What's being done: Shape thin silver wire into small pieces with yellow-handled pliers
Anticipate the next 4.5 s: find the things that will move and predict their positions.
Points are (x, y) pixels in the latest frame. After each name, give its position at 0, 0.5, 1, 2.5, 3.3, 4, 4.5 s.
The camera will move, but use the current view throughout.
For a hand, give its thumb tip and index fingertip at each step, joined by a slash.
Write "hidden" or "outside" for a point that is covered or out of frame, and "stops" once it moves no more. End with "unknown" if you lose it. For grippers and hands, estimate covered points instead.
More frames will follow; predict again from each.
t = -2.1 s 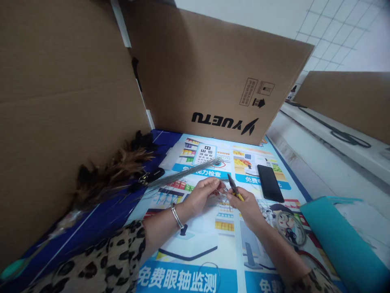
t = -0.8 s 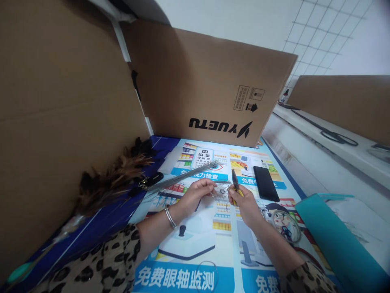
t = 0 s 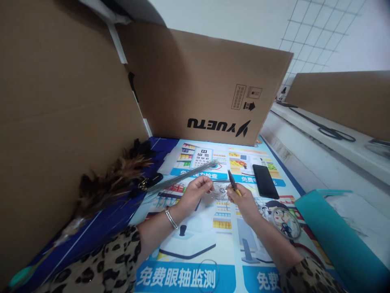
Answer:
yellow-handled pliers: (235, 186) (234, 186) (234, 186) (234, 189) (234, 189) (230, 189) (228, 191)
left hand: (212, 183)/(213, 186) (212, 183)/(213, 186) (214, 185)/(213, 187) (219, 191)/(217, 193) (220, 195)/(218, 195) (213, 183)/(212, 183) (213, 184)/(212, 183)

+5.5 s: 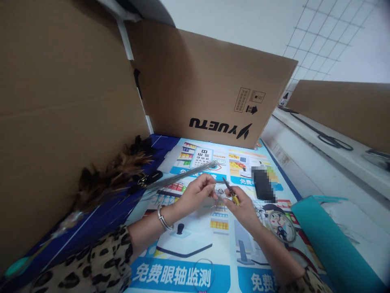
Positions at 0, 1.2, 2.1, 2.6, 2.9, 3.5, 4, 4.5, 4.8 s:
yellow-handled pliers: (232, 193) (235, 193) (234, 194) (232, 195) (233, 193) (228, 194) (273, 181) (272, 185) (268, 187)
right hand: (226, 200)/(227, 194) (228, 197)/(229, 198) (229, 196)/(230, 198) (228, 197)/(228, 198) (229, 197)/(229, 198) (229, 199)/(227, 195) (273, 190)/(269, 184) (273, 193)/(267, 189) (269, 195)/(263, 191)

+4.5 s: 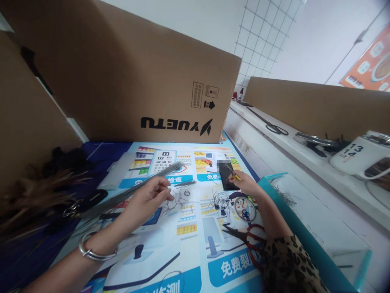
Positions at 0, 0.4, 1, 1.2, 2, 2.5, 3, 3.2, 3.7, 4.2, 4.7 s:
yellow-handled pliers: (234, 174) (231, 176) (206, 189) (204, 191) (195, 203) (196, 202) (193, 208) (192, 208) (197, 203) stops
thin silver wire piece: (175, 198) (175, 197) (174, 196) (174, 196) (172, 202) (173, 202) (170, 211) (170, 211) (174, 202) stops
left hand: (170, 190)/(170, 185) (170, 190)/(170, 186) (170, 189)/(170, 185) (169, 188)/(169, 184) (171, 196)/(176, 192) (172, 197)/(178, 192) (176, 203)/(182, 198) (176, 204)/(184, 201) (175, 203)/(178, 195) (174, 207)/(175, 202) (173, 203)/(177, 203)
right hand: (235, 181)/(231, 179) (232, 184)/(227, 181) (207, 194)/(205, 192) (203, 197)/(200, 190) (196, 207)/(197, 202) (199, 207)/(199, 201) (194, 212)/(197, 208) (193, 213)/(196, 208) (195, 207)/(197, 202) (194, 206)/(195, 201) (193, 207)/(196, 204)

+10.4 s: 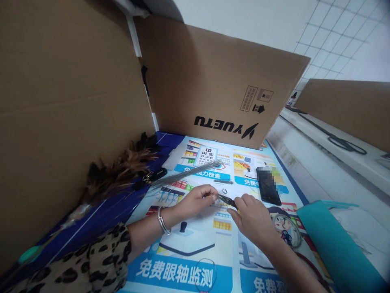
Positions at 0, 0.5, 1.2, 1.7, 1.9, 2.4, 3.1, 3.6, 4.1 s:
thin silver wire piece: (218, 198) (217, 198) (217, 198) (219, 196) (217, 196) (216, 196) (218, 197) (223, 208) (224, 208)
left hand: (216, 197)/(217, 200) (216, 197)/(216, 200) (216, 197)/(217, 200) (217, 195)/(218, 195) (217, 195)/(217, 195) (215, 193)/(216, 195) (215, 193)/(217, 195) (221, 205)/(223, 205) (220, 204)/(221, 206)
right hand: (231, 209)/(237, 207) (232, 209)/(237, 208) (231, 210)/(236, 209) (232, 208)/(235, 209) (231, 208)/(235, 209) (230, 208)/(234, 207) (233, 204)/(234, 204) (231, 208)/(229, 214) (233, 208)/(229, 211)

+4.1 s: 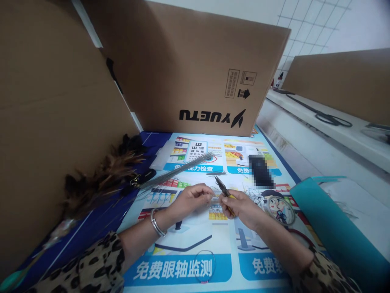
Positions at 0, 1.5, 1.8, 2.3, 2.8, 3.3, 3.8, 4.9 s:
yellow-handled pliers: (225, 192) (230, 189) (229, 188) (231, 188) (233, 187) (225, 196) stops
thin silver wire piece: (216, 199) (218, 199) (218, 199) (218, 199) (212, 192) (211, 195) stops
right hand: (224, 198)/(221, 201) (225, 194)/(224, 196) (224, 193)/(224, 196) (227, 193)/(224, 195) (232, 192)/(230, 188) (227, 200)/(225, 196) (229, 200)/(227, 196) (228, 201)/(229, 199)

